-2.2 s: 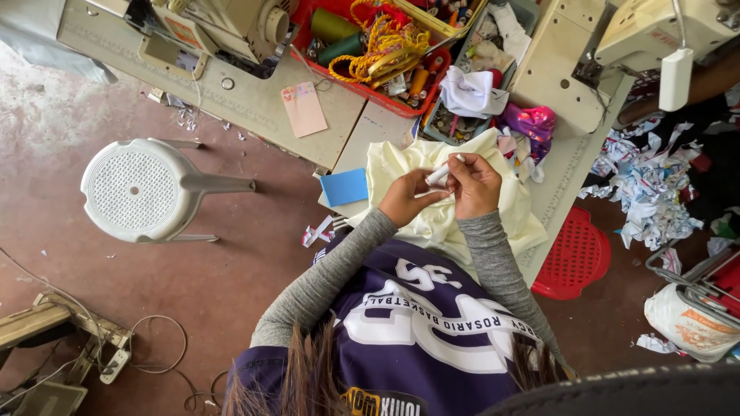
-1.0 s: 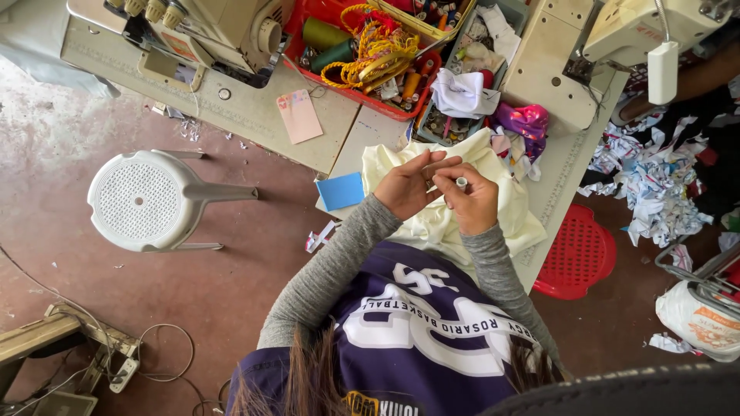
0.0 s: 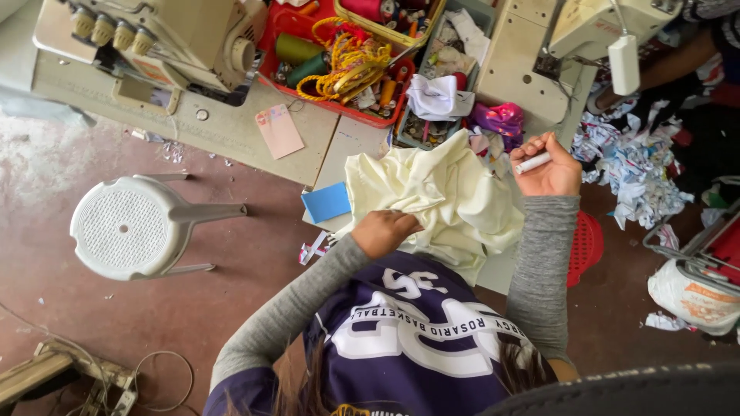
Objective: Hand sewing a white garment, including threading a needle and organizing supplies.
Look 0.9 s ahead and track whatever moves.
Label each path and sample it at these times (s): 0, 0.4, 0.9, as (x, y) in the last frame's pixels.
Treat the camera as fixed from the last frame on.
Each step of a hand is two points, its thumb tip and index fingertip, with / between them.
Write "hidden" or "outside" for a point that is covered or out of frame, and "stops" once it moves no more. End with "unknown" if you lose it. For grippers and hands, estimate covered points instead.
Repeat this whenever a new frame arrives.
small white thread spool: (533, 163) (546, 167) (575, 177)
left hand: (421, 228)/(411, 228) (330, 228)/(341, 245) (71, 238)/(119, 250)
right hand: (552, 133)/(544, 136) (560, 141)/(557, 144) (587, 157)/(590, 157)

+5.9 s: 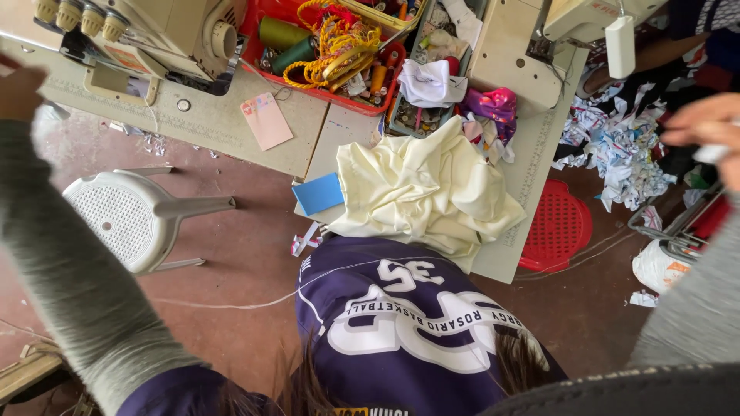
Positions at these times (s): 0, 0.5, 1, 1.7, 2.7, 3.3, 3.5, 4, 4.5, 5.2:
small white thread spool: (711, 153) (476, 116) (480, 116) (447, 129) hidden hidden hidden hidden hidden hidden
gold-handled scissors: (358, 59) (358, 59) (358, 59) (358, 59) (358, 59) (358, 59) (358, 59) (358, 59) (358, 59) (389, 67)
length of white thread: (277, 300) (362, 211) (443, 124) (394, 119) (400, 128) (392, 132) (394, 132) (389, 136) (364, 139) hidden
left hand: (64, 54)/(34, 53) (412, 112)/(476, 137) (428, 119)/(437, 140) (367, 119)/(366, 130) (379, 119)/(380, 131) (392, 127)/(392, 137) (387, 123)/(386, 135) (391, 126)/(399, 134) (363, 145)/(365, 146) (366, 160)/(369, 163)
right hand: (660, 126)/(651, 123) (456, 108)/(457, 118) (478, 94)/(474, 101) (432, 128)/(437, 110) (417, 134)/(419, 131) (392, 142)/(390, 137) (401, 136)/(401, 139) (392, 143)/(394, 141) (364, 133)/(364, 126) (360, 73)/(369, 75)

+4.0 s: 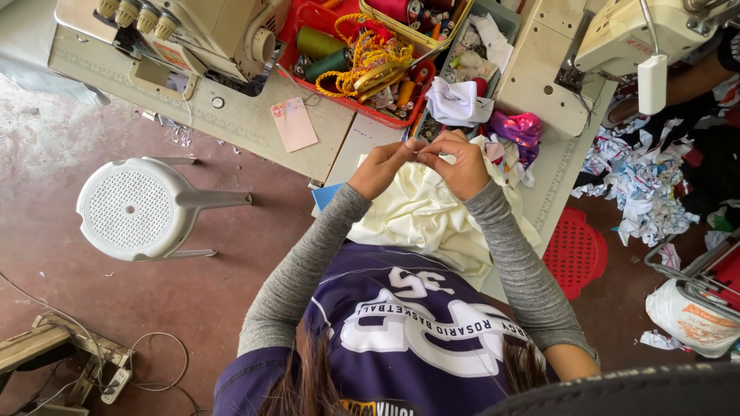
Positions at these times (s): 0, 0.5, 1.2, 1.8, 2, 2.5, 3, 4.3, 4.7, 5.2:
gold-handled scissors: (391, 73) (391, 73) (421, 83) (451, 70) (458, 56) (563, 83) (511, 170) (454, 217) (436, 218) (434, 209)
length of white thread: (417, 149) (392, 150) hidden hidden hidden hidden hidden (410, 171) stops
left hand: (422, 140)/(427, 148) (391, 156)/(393, 157) (391, 170)/(393, 173) (398, 175)/(401, 178) (398, 179)/(401, 181) (385, 171)/(388, 177) (390, 174)/(392, 175) (396, 173)/(399, 174) stops
right hand: (419, 156)/(422, 154) (393, 144)/(393, 137) (393, 85)/(401, 89) (438, 120)/(441, 104) (438, 109)/(445, 94) (526, 149)/(523, 144) (503, 221)/(494, 214) (465, 239)/(463, 217) (448, 224)/(440, 246) (440, 215)/(439, 229)

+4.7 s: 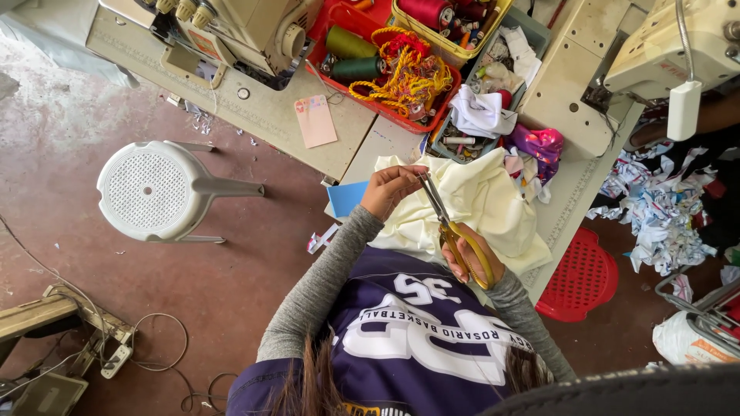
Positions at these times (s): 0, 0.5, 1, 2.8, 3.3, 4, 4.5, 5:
gold-handled scissors: (446, 224) (445, 215) (462, 56) (442, 72) stops
length of white thread: (425, 176) (422, 176) hidden hidden (476, 367) (438, 265) (451, 236) (465, 207)
thin sewing needle: hidden hidden hidden hidden (421, 179) (449, 193) (446, 193) (468, 211)
left hand: (415, 179)/(418, 180) (412, 179)/(414, 180) (391, 174)/(392, 176) (401, 197)/(402, 199) (422, 185)/(420, 176) (445, 197)/(444, 189) (443, 196)/(443, 189) (467, 216)/(466, 205)
right hand: (458, 231)/(447, 252) (451, 221)/(448, 235) (453, 78)/(464, 64) unknown

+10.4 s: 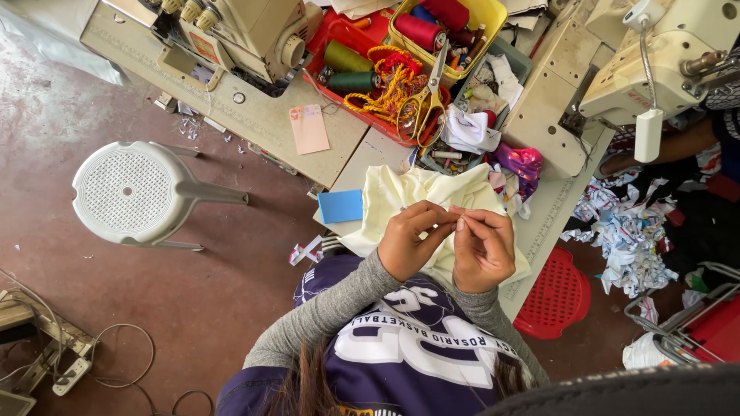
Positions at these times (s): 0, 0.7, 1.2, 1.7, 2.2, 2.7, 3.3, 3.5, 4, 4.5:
length of white thread: (459, 215) (459, 215) (460, 216) (457, 216) (454, 215) (451, 218) (453, 221) (456, 239) (470, 311) (428, 292)
thin sewing needle: (457, 220) (458, 220) (459, 220) (452, 212) (453, 216) (449, 218) (449, 213) (442, 206) (437, 219) (444, 222)
left hand: (455, 224)/(459, 217) (455, 223)/(460, 219) (456, 224)/(460, 219) (450, 217)/(451, 213) (449, 217)/(449, 219) (448, 219)/(445, 222) (444, 213)/(443, 217) (433, 209)/(435, 210) (431, 219)/(435, 217) (441, 221)/(444, 221)
right hand: (460, 215)/(461, 214) (459, 218)/(462, 215) (462, 218)/(462, 215) (468, 217)/(464, 214) (458, 219)/(458, 212) (453, 226)/(454, 217) (456, 227)/(456, 226) (495, 326)/(484, 337) (461, 282)/(459, 297) (450, 225)/(447, 223)

